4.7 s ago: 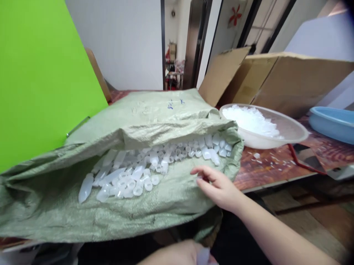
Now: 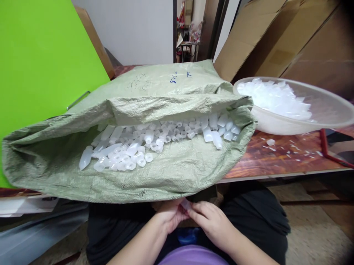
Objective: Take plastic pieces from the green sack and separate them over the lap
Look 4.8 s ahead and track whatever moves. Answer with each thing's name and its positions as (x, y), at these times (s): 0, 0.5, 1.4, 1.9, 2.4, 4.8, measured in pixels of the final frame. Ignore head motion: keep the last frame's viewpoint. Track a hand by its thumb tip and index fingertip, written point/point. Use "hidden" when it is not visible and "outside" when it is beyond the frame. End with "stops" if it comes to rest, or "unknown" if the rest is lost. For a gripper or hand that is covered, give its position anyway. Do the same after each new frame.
translucent plastic bottles: (185, 205) (184, 212) (184, 203) (183, 204) hidden hidden
left hand: (189, 194)/(185, 200) (189, 195)/(177, 215) (180, 190)/(175, 207) (183, 190)/(176, 210) (191, 200)/(187, 197) (95, 140)/(96, 135)
right hand: (196, 217)/(187, 210) (200, 226)/(188, 221) (195, 198)/(191, 207) (188, 200)/(191, 210) (204, 212)/(207, 218) (180, 173)/(174, 162)

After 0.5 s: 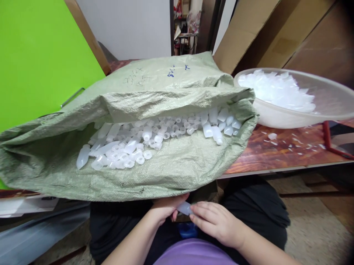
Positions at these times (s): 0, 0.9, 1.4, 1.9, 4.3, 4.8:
translucent plastic bottles: (184, 208) (184, 199) (183, 201) hidden hidden hidden
bunch of translucent plastic bottles: hidden hidden hidden hidden (87, 130) (174, 210)
small translucent plastic cap: hidden hidden hidden hidden (180, 166) (198, 220)
left hand: (188, 192)/(177, 212) (180, 187)/(175, 204) (182, 186)/(176, 206) (191, 197)/(187, 194) (91, 139)/(91, 133) (188, 226)/(180, 193)
right hand: (200, 222)/(188, 217) (195, 194)/(190, 203) (188, 197)/(191, 206) (203, 208)/(207, 214) (178, 170)/(173, 159) (199, 229)/(188, 213)

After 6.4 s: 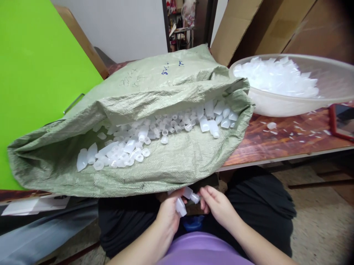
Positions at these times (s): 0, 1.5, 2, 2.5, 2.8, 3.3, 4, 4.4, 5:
bunch of translucent plastic bottles: (184, 201) (179, 197) (180, 203) (188, 209) (183, 213) (186, 202) (182, 194) (181, 195) (179, 196)
small translucent plastic cap: hidden hidden (173, 124) (205, 212) (199, 218) (197, 203) (191, 196) hidden hidden
left hand: (184, 190)/(180, 190) (181, 181)/(178, 181) (190, 210)/(188, 197) (198, 218)/(198, 208) (192, 224)/(192, 215) (191, 209)/(189, 202) (187, 198)/(187, 195) unknown
right hand: (202, 192)/(198, 196) (191, 200)/(190, 206) (177, 134)/(175, 129) (203, 219)/(198, 210) (203, 227)/(195, 221) (199, 201)/(198, 204) (189, 196)/(193, 199) (170, 173)/(170, 174) (192, 208)/(180, 197)

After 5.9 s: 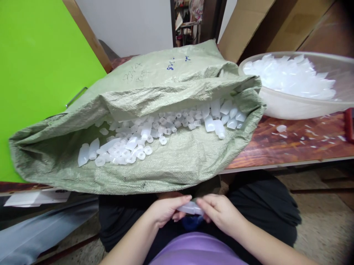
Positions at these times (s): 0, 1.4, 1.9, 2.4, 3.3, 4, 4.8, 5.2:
bunch of translucent plastic bottles: hidden hidden hidden hidden (91, 140) (156, 235) (190, 217) (189, 213)
small translucent plastic cap: hidden hidden (145, 152) (166, 161) (171, 161) (184, 211) (203, 213) (200, 211)
left hand: (192, 194)/(186, 212) (193, 186)/(192, 182) (83, 153)/(88, 156) (107, 142)/(98, 137) (89, 146)/(93, 132) (161, 238)/(163, 225) (188, 233)/(192, 219) (186, 227)/(192, 216)
right hand: (199, 202)/(198, 217) (203, 199)/(202, 197) (148, 156)/(150, 154) (166, 166)/(168, 166) (168, 165)/(167, 156) (184, 223)/(178, 206) (196, 224)/(202, 217) (201, 218)/(194, 208)

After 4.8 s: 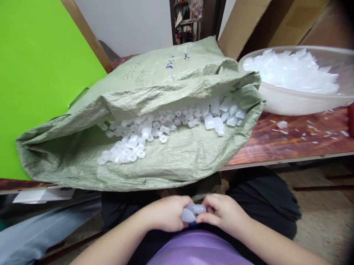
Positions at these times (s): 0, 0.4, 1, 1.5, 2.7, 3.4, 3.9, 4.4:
bunch of translucent plastic bottles: (190, 213) (188, 210) (187, 204) (186, 199) (189, 198) (185, 201) (188, 203) (189, 191)
small translucent plastic cap: (202, 210) (199, 208) (197, 201) (195, 196) hidden hidden hidden hidden
small translucent plastic cap: hidden hidden hidden hidden (195, 122) (198, 199) (198, 196) (198, 193)
left hand: (187, 229)/(192, 216) (186, 223)/(191, 212) (186, 220)/(191, 209) (181, 208)/(188, 204) (198, 202)/(196, 198) (189, 192)/(191, 203) (189, 194)/(185, 205) (188, 186)/(184, 196)
right hand: (195, 221)/(202, 214) (200, 215)/(193, 205) (195, 206)/(192, 200) (196, 199)/(192, 196) (200, 134)/(196, 131) (202, 207)/(194, 200) (206, 217)/(195, 212) (202, 183)/(198, 205)

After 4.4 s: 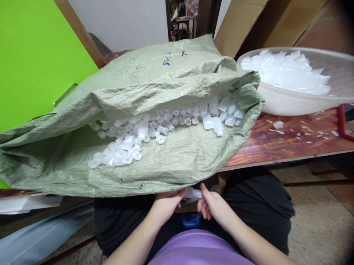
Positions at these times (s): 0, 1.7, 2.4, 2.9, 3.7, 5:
bunch of translucent plastic bottles: (189, 193) hidden (183, 200) (191, 199) (189, 198) hidden
small translucent plastic cap: hidden hidden (183, 179) (204, 201) (197, 199) hidden
right hand: (202, 184)/(197, 206) (180, 190)/(178, 190) (182, 184)/(174, 176) (209, 211)/(200, 205) (197, 203)/(196, 199) (186, 215)/(186, 220)

